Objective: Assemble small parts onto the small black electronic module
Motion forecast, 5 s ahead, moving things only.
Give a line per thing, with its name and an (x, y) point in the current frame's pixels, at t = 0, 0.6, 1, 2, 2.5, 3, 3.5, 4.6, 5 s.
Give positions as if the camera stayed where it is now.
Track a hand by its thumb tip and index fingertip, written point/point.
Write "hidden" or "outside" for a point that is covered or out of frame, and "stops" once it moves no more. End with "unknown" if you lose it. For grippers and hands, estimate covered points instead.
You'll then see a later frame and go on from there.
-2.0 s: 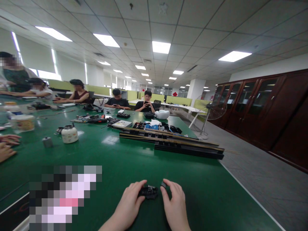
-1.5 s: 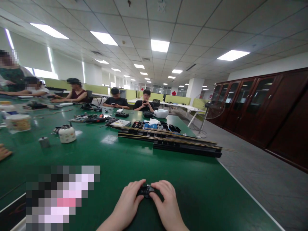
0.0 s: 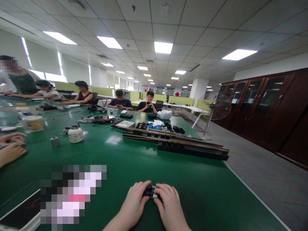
small dark gray component: (154, 192) (155, 191) (155, 191) (155, 189) (154, 188) (154, 188) (154, 187) (177, 180) (179, 180)
left hand: (145, 197)/(151, 184) (146, 199)/(150, 181) (146, 196)/(151, 184) (150, 196)/(151, 183) (152, 194)/(151, 179) (151, 190)/(151, 183) (153, 193)/(151, 179) stops
right hand: (158, 199)/(152, 194) (159, 201)/(155, 187) (158, 199)/(155, 187) (158, 197)/(154, 191) (158, 197)/(154, 189) (157, 197)/(154, 189) (158, 197)/(155, 189) (176, 184)/(177, 176) (178, 184)/(179, 177)

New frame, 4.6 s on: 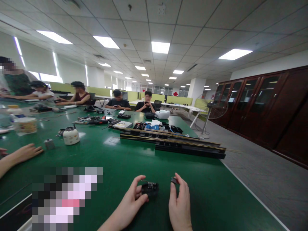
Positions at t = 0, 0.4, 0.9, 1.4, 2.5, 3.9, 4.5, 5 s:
small dark gray component: (174, 180) (176, 180) (170, 182) (155, 189) (151, 191) (150, 190) (149, 190) (151, 187)
right hand: (173, 184)/(174, 175) (175, 184)/(176, 177) (169, 186)/(170, 179) (156, 195)/(154, 188) (154, 198)/(150, 191) (155, 200)/(152, 185) (154, 197)/(150, 192) (158, 195)/(155, 182)

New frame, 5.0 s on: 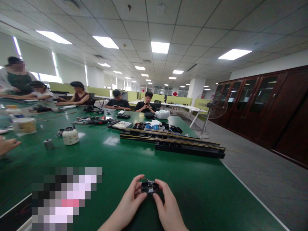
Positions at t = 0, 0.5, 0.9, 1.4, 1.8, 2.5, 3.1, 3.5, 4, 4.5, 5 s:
small dark gray component: (151, 187) (150, 188) (150, 188) (151, 189) (162, 184) (172, 180) (153, 189) (151, 190) stops
right hand: (157, 195)/(155, 182) (157, 196)/(155, 181) (157, 197)/(154, 182) (154, 196)/(151, 191) (164, 187)/(162, 181) (170, 184)/(171, 177) (154, 195)/(153, 187) (152, 197)/(150, 191) (153, 197)/(150, 191) (153, 198)/(150, 190) (153, 200)/(148, 194)

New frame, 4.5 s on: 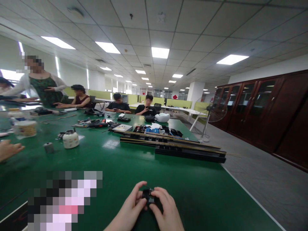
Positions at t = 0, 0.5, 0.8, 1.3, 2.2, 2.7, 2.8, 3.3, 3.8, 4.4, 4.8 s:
small dark gray component: (152, 196) (150, 194) (150, 196) (152, 197) (151, 197) (153, 196) (160, 194) (171, 186) (162, 193) (151, 198) (151, 198)
left hand: (148, 198)/(147, 184) (149, 198)/(146, 187) (147, 196)/(146, 186) (142, 205)/(147, 188) (141, 203)/(145, 185) stops
right hand: (153, 205)/(150, 196) (153, 207)/(149, 200) (154, 207)/(151, 197) (158, 207)/(153, 196) (155, 206)/(151, 200) (159, 199)/(155, 194) (161, 196)/(159, 190) (172, 189)/(172, 181) (162, 196)/(161, 191) (153, 205)/(149, 199) (153, 206)/(149, 201)

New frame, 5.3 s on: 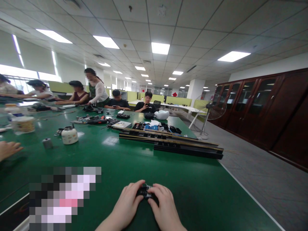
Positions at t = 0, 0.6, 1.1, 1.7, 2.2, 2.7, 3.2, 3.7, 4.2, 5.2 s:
small dark gray component: (149, 191) (149, 189) (149, 188) (149, 187) (148, 187) (148, 186) (147, 187) (149, 186) (151, 185) (165, 182)
left hand: (140, 195)/(145, 183) (141, 195)/(144, 177) (142, 194)/(145, 180) (144, 194)/(145, 179) (145, 194)/(144, 176) (145, 194)/(145, 180) (146, 193)/(145, 179) (146, 195)/(146, 179) (145, 193)/(145, 180) (145, 192)/(145, 179)
right hand: (152, 200)/(147, 193) (153, 197)/(151, 184) (152, 197)/(149, 188) (151, 196)/(147, 193) (151, 196)/(148, 191) (151, 195)/(148, 190) (150, 196)/(147, 191) (151, 195)/(148, 191) (156, 191)/(153, 185) (164, 186)/(164, 179)

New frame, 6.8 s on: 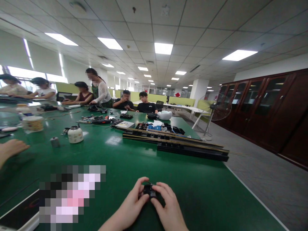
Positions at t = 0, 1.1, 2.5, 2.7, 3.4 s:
left hand: (148, 195)/(149, 180) (149, 194)/(148, 179) (149, 199)/(153, 200) (151, 198)/(152, 204) (145, 199)/(150, 187)

